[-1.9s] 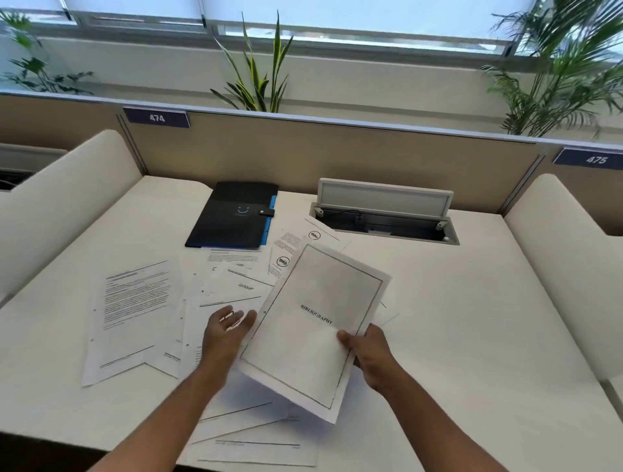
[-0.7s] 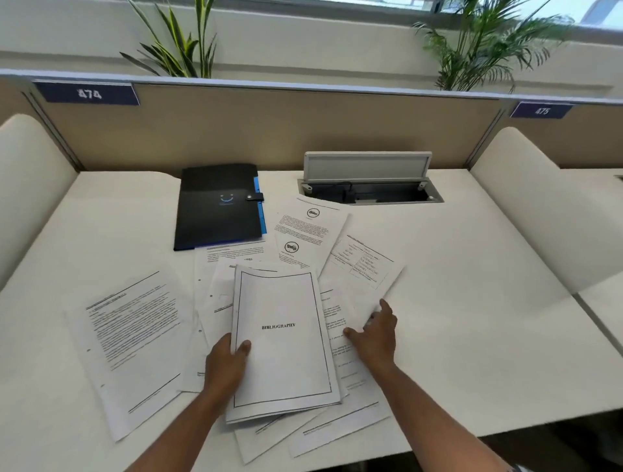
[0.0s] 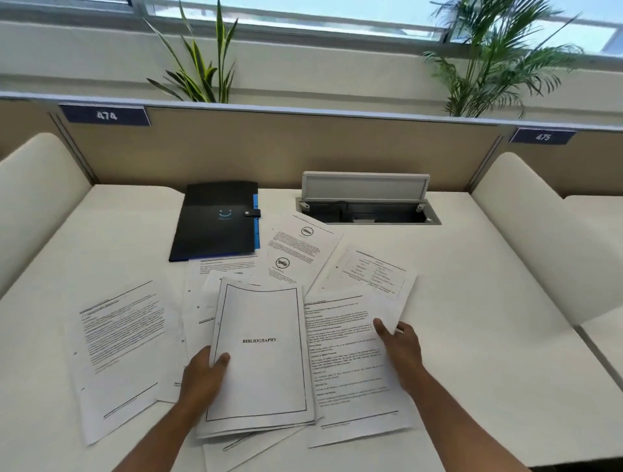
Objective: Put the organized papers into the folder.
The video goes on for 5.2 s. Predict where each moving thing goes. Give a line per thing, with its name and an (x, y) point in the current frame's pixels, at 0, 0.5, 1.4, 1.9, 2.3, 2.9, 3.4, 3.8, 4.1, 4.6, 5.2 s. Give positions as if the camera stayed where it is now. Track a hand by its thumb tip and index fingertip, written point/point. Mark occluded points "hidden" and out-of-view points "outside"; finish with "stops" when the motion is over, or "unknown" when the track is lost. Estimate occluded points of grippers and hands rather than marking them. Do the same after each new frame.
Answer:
paper stack with Bibliography cover: (259, 350) (261, 348) (317, 335) (327, 330) (346, 320) (362, 275) (374, 291) (377, 301) (376, 290) (378, 293) (376, 296)
printed sheets with text and table: (352, 355) (373, 331) (396, 334) (399, 336) (409, 316) hidden hidden hidden hidden hidden hidden
left hand: (224, 355)/(215, 352) (229, 358)/(213, 353) (288, 350)/(288, 344) (297, 343)/(296, 335) (321, 337)/(313, 326) (343, 304)/(326, 284) (362, 292)/(346, 272) (359, 279)/(344, 270) (353, 271)/(342, 268) (359, 287)/(347, 279) (356, 294)/(346, 291)
right hand: (374, 324)/(384, 329) (402, 325)/(402, 339) (416, 340)/(416, 330) (418, 349)/(413, 338) (403, 339)/(395, 327) (394, 310)/(392, 293) (391, 303)/(390, 281) (400, 283)/(401, 275) (401, 276)/(400, 271) (394, 282)/(398, 276) (393, 291)/(396, 293)

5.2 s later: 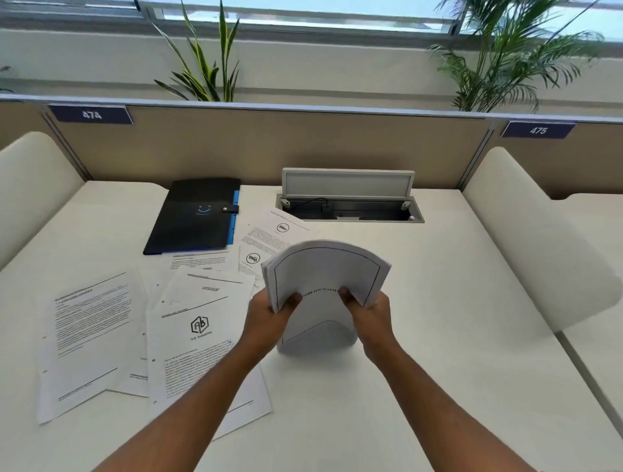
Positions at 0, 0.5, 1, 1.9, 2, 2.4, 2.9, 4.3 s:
paper stack with Bibliography cover: (321, 292) (359, 277) (317, 302) (306, 289) (307, 294) (312, 293) (312, 292) (306, 286)
left hand: (298, 289)/(292, 286) (272, 305)/(256, 298) (258, 304)/(255, 298) (256, 306)/(250, 297) (261, 311)/(253, 300) (257, 306)/(243, 282) (253, 303)/(261, 272) (252, 302)/(245, 290)
right hand: (340, 287)/(343, 290) (369, 293)/(372, 288) (370, 308)/(371, 297) (348, 308)/(346, 296) (345, 313)/(345, 300) (361, 303)/(383, 272) (374, 301)/(360, 264) (341, 317)/(343, 320)

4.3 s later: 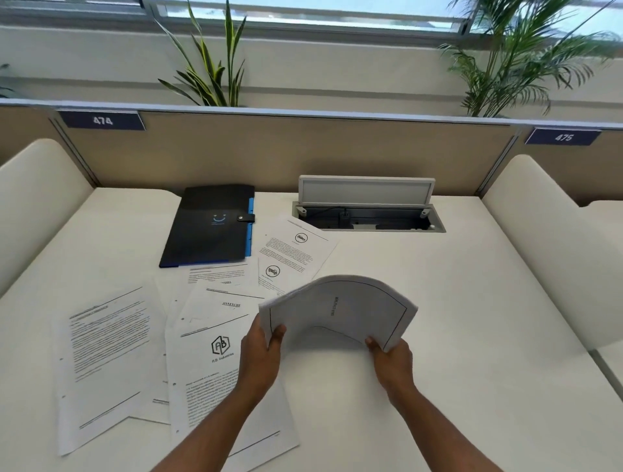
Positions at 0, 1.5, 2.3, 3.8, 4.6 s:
paper stack with Bibliography cover: (335, 306) (332, 288) (343, 296) (309, 349) (317, 345)
printed sheets with AB logo: (222, 375) (222, 375) (222, 375) (218, 380) (229, 362)
left hand: (281, 324)/(272, 311) (281, 283)/(286, 277) (262, 326)/(252, 310) (178, 335)/(166, 344) (192, 328)/(188, 351)
right hand: (371, 337)/(373, 340) (363, 299)/(369, 297) (357, 316)/(361, 314) (320, 363)/(326, 354) (325, 362)/(329, 353)

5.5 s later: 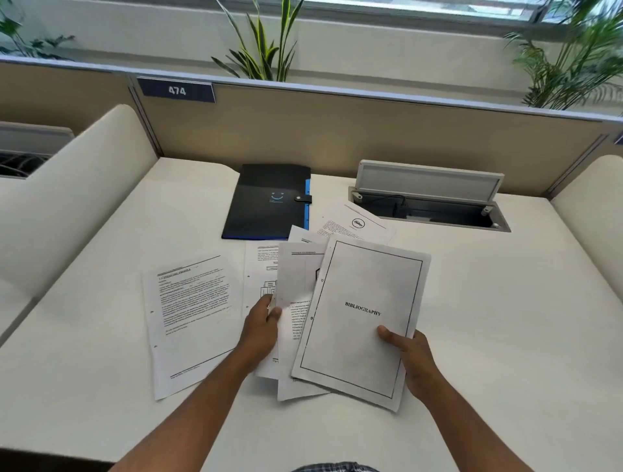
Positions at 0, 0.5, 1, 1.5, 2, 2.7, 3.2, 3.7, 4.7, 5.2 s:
paper stack with Bibliography cover: (361, 316) (347, 331) (358, 295) (363, 295) (369, 281) (367, 284) (379, 286) (389, 265) (353, 279) (364, 285)
printed sheets with AB logo: (296, 316) (296, 329) (298, 274) hidden hidden hidden hidden hidden hidden hidden
left hand: (276, 307)/(279, 296) (294, 310)/(292, 310) (320, 314)/(309, 291) (340, 279)/(330, 252) (349, 264)/(342, 244) (348, 274)/(341, 264) (355, 282)/(346, 262) (323, 290)/(310, 293) (307, 284)/(293, 271) (308, 287)/(291, 270)
right hand: (376, 330)/(380, 324) (367, 343)/(371, 326) (377, 315)/(378, 303) (391, 297)/(394, 277) (387, 286)/(395, 269) (382, 283)/(392, 266) (387, 289)/(396, 277) (389, 292)/(398, 280) (393, 305)/(398, 291) (411, 299)/(430, 282)

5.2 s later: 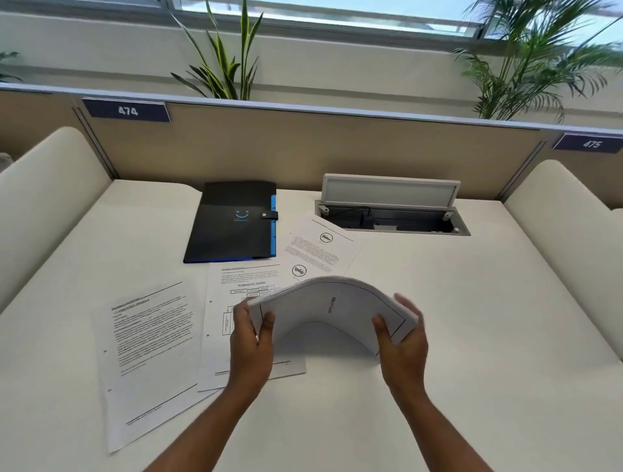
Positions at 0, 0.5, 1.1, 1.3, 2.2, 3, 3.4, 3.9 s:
paper stack with Bibliography cover: (330, 305) (328, 305) (332, 305) (331, 296) (335, 283) (342, 306) (353, 303) (308, 288)
sheet with flowchart: (243, 316) (243, 316) (243, 316) (243, 316) (243, 316) (243, 316) (243, 316) (251, 304)
left hand: (272, 313)/(255, 295) (269, 310)/(255, 288) (271, 309)/(257, 294) (270, 305)/(258, 293) (294, 321)/(286, 312) (297, 323)/(296, 308) (278, 323)/(263, 310) (256, 337)/(245, 310)
right hand: (377, 315)/(394, 296) (393, 315)/(391, 284) (377, 313)/(402, 287) (374, 309)/(376, 310) (352, 309)/(350, 301) (357, 325)/(362, 316) (367, 331)/(369, 326) (328, 307)/(329, 306)

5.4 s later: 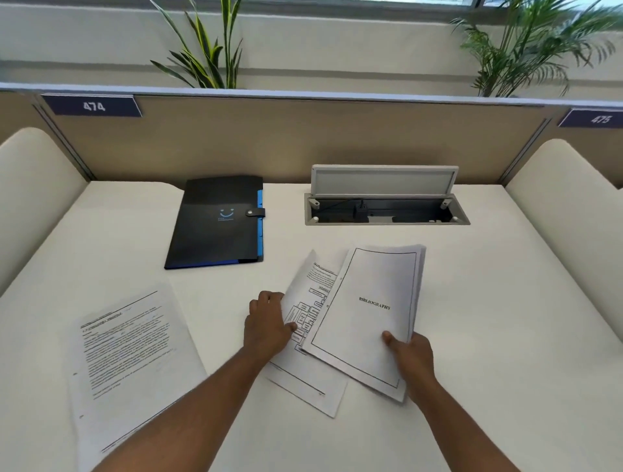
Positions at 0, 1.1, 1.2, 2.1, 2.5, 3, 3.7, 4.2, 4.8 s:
paper stack with Bibliography cover: (371, 311) (332, 332) (333, 325) (309, 320) (312, 326) (311, 317) (312, 313) (337, 285) (300, 289)
sheet with flowchart: (310, 326) (275, 363) (268, 360) hidden hidden hidden hidden hidden hidden
left hand: (297, 324)/(281, 296) (292, 332)/(288, 314) (290, 327)/(286, 310) (284, 315)/(268, 281) (295, 317)/(269, 283) (279, 295)/(277, 286) (285, 304)/(274, 295) (266, 307)/(234, 296) (227, 289)/(222, 283)
right hand: (384, 334)/(390, 334) (352, 347)/(361, 339) (356, 340)/(373, 328) (340, 320)/(347, 291) (328, 321)/(335, 292) (340, 299)/(343, 289) (327, 311)/(329, 299) (347, 303)/(353, 293) (376, 289)/(370, 274)

